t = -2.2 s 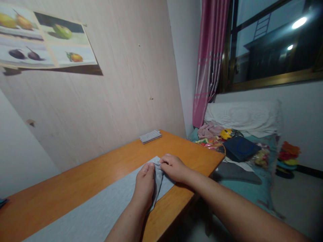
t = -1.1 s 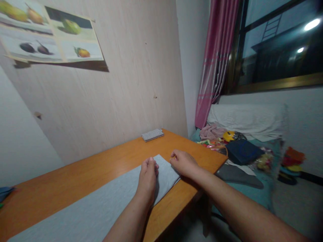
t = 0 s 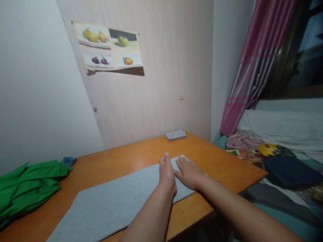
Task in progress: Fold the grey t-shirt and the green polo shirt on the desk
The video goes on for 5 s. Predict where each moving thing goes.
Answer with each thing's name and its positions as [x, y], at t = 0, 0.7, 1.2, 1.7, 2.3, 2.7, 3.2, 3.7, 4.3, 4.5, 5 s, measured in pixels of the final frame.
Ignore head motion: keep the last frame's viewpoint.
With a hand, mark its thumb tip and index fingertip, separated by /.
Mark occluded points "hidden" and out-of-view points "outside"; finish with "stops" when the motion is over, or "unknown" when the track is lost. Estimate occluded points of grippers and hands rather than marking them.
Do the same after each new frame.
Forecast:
grey t-shirt: [126, 197] [131, 197] [146, 191] [148, 190] [143, 192] [143, 192] [134, 198] [138, 196] [145, 193] [147, 192] [148, 192]
right hand: [174, 171]/[176, 161] [174, 172]/[177, 161] [175, 172]/[178, 162] [175, 172]/[178, 161] [174, 171]/[178, 161] [164, 175]/[169, 163] [127, 220]/[136, 188] [140, 196]/[149, 172] [150, 188]/[158, 169] stops

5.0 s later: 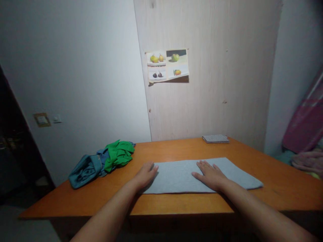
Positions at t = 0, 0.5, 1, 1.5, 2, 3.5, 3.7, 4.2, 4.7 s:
grey t-shirt: [191, 176] [190, 176] [188, 175] [191, 175] [198, 175] [202, 175] stops

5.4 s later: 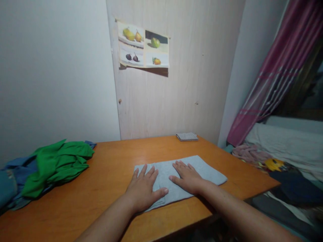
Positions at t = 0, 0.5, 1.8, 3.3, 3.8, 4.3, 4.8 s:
grey t-shirt: [176, 181] [176, 181] [171, 181] [173, 181] [175, 180] [170, 180] [166, 182]
right hand: [170, 178]/[174, 164] [158, 178]/[157, 167] [185, 168]/[187, 159] [204, 165]/[207, 165] [202, 162]/[202, 163] [183, 169]/[179, 163] [175, 179]/[174, 170]

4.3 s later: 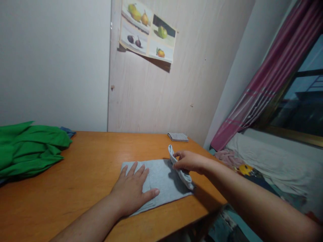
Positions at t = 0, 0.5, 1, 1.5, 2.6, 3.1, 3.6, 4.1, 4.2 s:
grey t-shirt: [160, 180] [155, 182] [155, 182] [154, 183] [153, 184] [153, 183] [151, 184] stops
right hand: [176, 170]/[171, 163] [165, 179]/[165, 170] [162, 178]/[163, 169] [160, 165]/[158, 159] [160, 172]/[160, 163] [158, 185]/[160, 169] [152, 177]/[152, 165] [150, 175]/[150, 165] [150, 176]/[149, 165]

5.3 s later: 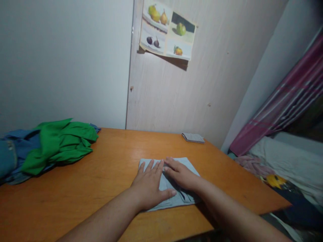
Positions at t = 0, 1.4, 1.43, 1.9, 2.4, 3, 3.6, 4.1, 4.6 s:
grey t-shirt: [168, 183] [172, 180] [172, 180] [160, 183] [154, 174] [163, 176] [166, 177] [164, 179] [167, 178]
left hand: [176, 193]/[165, 164] [176, 192]/[170, 172] [176, 192]/[170, 172] [154, 152]/[162, 156] [145, 145]/[147, 152] [146, 159]/[143, 164] [144, 162]/[144, 167] [146, 166]/[145, 166] [146, 163]/[145, 166]
right hand: [166, 168]/[163, 160] [196, 177]/[194, 170] [196, 177]/[193, 169] [173, 171]/[168, 160] [141, 196]/[138, 194] [172, 200]/[168, 199] [162, 194]/[159, 186] [168, 178]/[168, 179] [163, 194]/[157, 186]

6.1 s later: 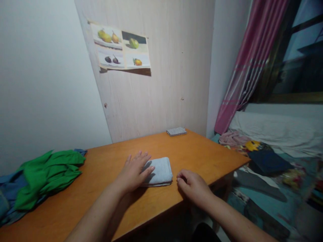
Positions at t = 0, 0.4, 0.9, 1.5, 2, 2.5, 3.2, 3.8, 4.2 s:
right hand: [181, 180]/[179, 182] [185, 181]/[183, 183] [173, 160]/[173, 165] [167, 158]/[167, 159] [166, 162]/[164, 160] [167, 160]/[163, 162] [170, 163]/[168, 164] [173, 167]/[174, 169] [172, 174]/[173, 176]

